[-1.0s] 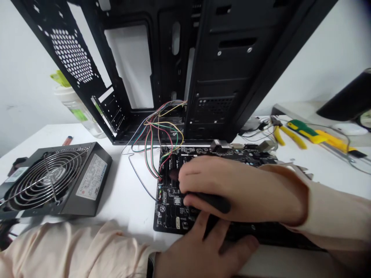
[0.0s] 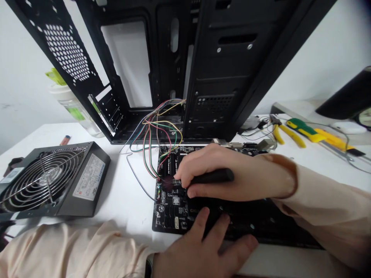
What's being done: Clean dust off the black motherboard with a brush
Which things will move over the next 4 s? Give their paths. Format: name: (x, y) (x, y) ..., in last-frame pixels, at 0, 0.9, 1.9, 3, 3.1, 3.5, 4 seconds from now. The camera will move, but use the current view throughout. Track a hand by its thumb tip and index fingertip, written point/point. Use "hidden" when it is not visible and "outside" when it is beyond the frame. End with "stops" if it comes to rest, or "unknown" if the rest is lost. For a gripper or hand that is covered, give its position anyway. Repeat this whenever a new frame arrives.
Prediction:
black-handled brush: (198, 179) (196, 173) (195, 189) (203, 196) (206, 183) (203, 176) (210, 204)
right hand: (187, 186)/(188, 190) (184, 183)/(184, 187) (181, 196)/(183, 202) (190, 194)/(197, 206) (191, 184)/(196, 196) (187, 179)/(192, 188) (195, 197)/(206, 209)

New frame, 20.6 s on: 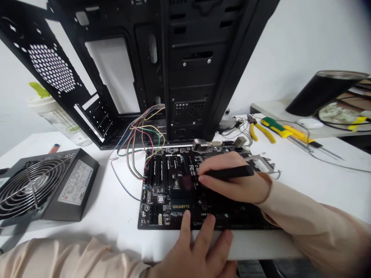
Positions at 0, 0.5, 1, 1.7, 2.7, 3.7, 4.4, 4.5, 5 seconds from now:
black-handled brush: (217, 175) (219, 169) (211, 161) (213, 158) (226, 168) (227, 174) (227, 177) (219, 184) (226, 184)
left hand: (229, 263)/(238, 254) (229, 264)/(229, 248) (228, 265)/(229, 247) (230, 260)/(228, 244) (229, 263)/(228, 246) (230, 271)/(232, 252) stops
right hand: (199, 175)/(201, 182) (199, 170)/(200, 176) (197, 163)/(194, 161) (198, 157)/(195, 154) (209, 168)/(217, 178) (208, 174)/(217, 185) (203, 170)/(208, 178) (199, 177)/(206, 183) (200, 179)/(214, 192)

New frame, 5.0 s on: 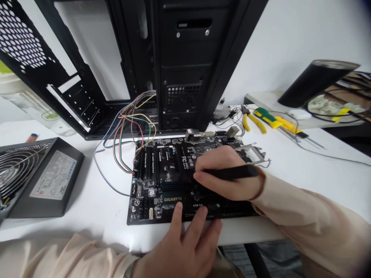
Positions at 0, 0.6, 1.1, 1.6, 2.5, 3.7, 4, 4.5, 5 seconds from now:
black-handled brush: (219, 174) (232, 160) (221, 158) (219, 155) (206, 163) (205, 161) (218, 167) (199, 161) (201, 156)
right hand: (192, 170)/(206, 183) (201, 156)/(212, 173) (197, 153)/(200, 164) (197, 150)/(198, 158) (190, 161)/(194, 166) (189, 159)/(189, 159) (192, 164)/(201, 175) (186, 161)/(184, 157) (188, 156)/(186, 151)

